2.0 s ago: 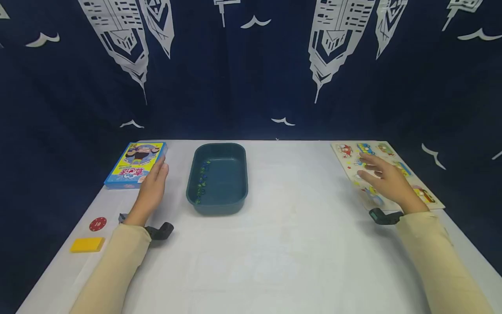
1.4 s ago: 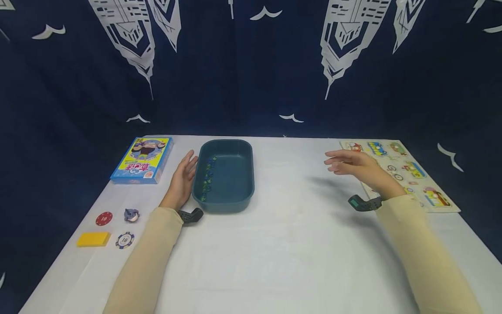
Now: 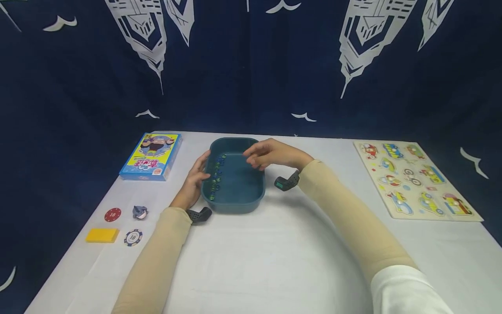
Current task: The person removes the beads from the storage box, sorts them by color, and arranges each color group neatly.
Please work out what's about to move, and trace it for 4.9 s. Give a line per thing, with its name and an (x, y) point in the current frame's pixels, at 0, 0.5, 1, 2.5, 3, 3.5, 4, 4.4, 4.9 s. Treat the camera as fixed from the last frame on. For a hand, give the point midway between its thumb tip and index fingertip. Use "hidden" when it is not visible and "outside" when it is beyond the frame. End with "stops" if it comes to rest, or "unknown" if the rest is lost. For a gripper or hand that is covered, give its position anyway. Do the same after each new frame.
blue glass bead: hidden hidden hidden (224, 158) (254, 142) (277, 150) (275, 163) stops
right hand: (254, 160) (235, 160) (226, 163) (229, 158) (258, 142) (282, 151) (281, 162) stops

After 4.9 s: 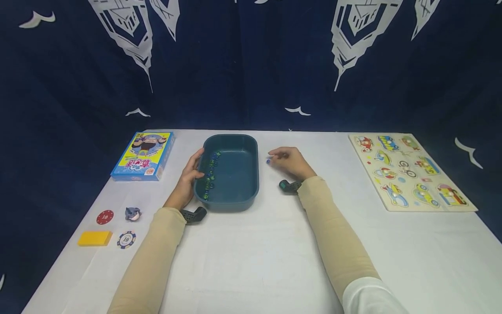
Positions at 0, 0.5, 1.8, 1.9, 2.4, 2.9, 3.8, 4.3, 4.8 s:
blue glass bead: hidden hidden hidden hidden (214, 163) (214, 152) (270, 149) (274, 159) (275, 163)
right hand: (276, 158) (270, 143) (219, 154) (220, 157) (220, 164) (220, 153) (276, 150) (281, 160) (281, 157)

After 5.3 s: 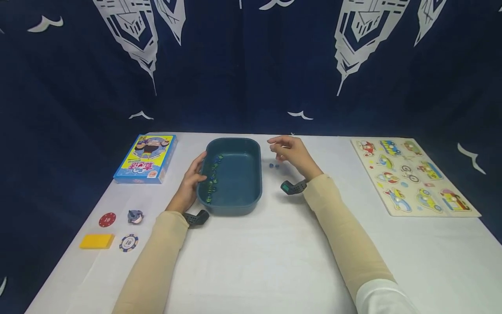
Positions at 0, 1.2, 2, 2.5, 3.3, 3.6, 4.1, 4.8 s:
green glass bead: hidden hidden (223, 153) (252, 148) (271, 171) (271, 175) stops
right hand: (275, 145) (228, 155) (231, 152) (256, 149) (276, 172) (278, 176) (276, 178) (285, 166)

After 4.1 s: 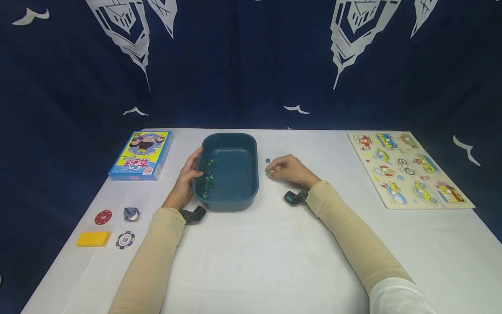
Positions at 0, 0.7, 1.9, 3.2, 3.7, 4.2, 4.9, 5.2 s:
blue glass bead: hidden hidden hidden hidden (214, 164) (214, 148) (268, 144) (278, 151)
right hand: (273, 174) (282, 161) (268, 146) (219, 160) (220, 164) (221, 149) (273, 146) (284, 152)

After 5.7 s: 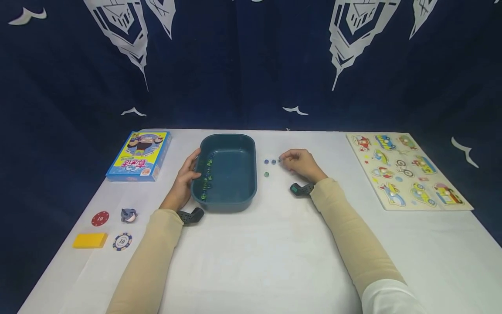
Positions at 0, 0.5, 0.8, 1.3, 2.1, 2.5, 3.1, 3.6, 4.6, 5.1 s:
blue glass bead: hidden hidden hidden hidden hidden hidden hidden (213, 151) (285, 153) (287, 161)
right hand: (287, 161) (287, 162) (288, 162) (287, 157) (233, 142) (218, 150) (220, 158) (221, 151) (290, 154) (294, 161)

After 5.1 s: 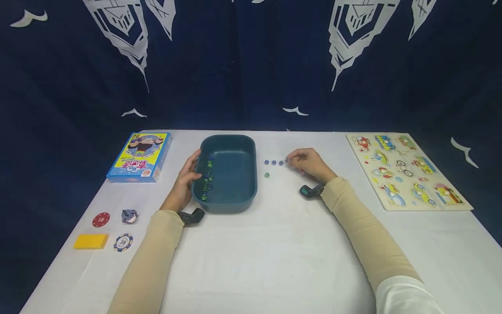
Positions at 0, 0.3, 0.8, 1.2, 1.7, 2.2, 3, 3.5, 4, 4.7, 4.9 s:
blue glass bead: hidden hidden hidden hidden hidden hidden hidden hidden (213, 158) (246, 144) (263, 145)
right hand: (294, 161) (293, 163) (294, 163) (293, 164) (293, 162) (282, 145) (217, 152) (217, 160) (218, 157) (252, 144) (269, 146)

